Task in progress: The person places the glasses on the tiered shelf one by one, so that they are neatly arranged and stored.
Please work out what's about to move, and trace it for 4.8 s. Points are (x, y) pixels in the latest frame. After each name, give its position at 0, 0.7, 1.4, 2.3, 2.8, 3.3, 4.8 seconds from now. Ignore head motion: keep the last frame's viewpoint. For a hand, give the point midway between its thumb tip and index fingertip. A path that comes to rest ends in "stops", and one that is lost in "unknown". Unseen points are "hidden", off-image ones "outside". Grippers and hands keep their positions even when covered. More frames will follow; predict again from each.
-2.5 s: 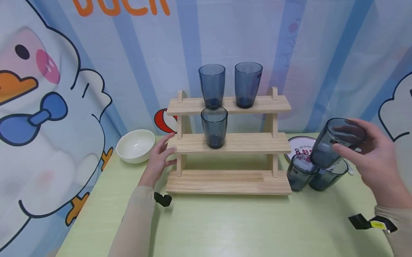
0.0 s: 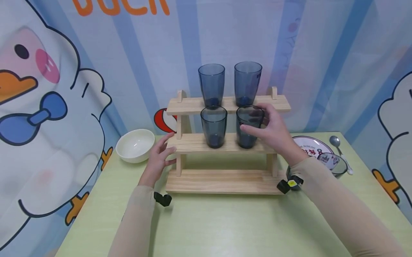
right hand: (244, 116) (245, 116) (269, 124) (313, 143) (320, 154) (318, 159) (321, 164)

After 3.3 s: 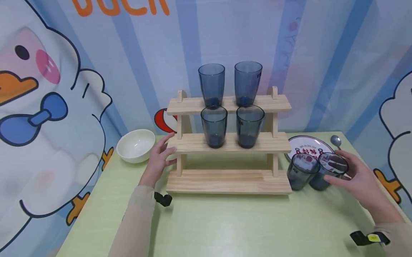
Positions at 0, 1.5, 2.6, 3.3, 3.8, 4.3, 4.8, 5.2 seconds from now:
dark blue translucent glass: (328, 171) (331, 176) (347, 177) (320, 168) (289, 167) (258, 169) (235, 170) (230, 168)
right hand: (319, 158) (321, 163) (336, 163) (309, 155) (279, 155) (250, 158) (229, 161) (225, 158)

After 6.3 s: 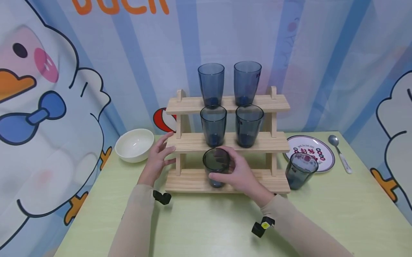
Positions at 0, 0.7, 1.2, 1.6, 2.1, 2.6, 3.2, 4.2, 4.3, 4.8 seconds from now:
right hand: (212, 159) (211, 160) (214, 161) (231, 164) (261, 166) (289, 159) (298, 156) (293, 160) stops

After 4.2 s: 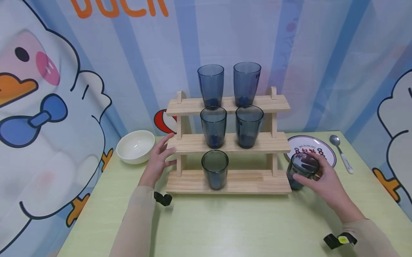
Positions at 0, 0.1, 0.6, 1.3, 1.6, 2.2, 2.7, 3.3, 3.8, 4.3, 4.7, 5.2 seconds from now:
dark blue translucent glass: (302, 171) (302, 171) (302, 172) (305, 174) (309, 174) (309, 172) (291, 170) (271, 170) (260, 169) (255, 170) (252, 170) (251, 169)
right hand: (294, 160) (294, 160) (294, 160) (298, 162) (301, 162) (300, 160) (283, 159) (264, 159) (254, 159) (249, 159) (245, 159) (245, 159)

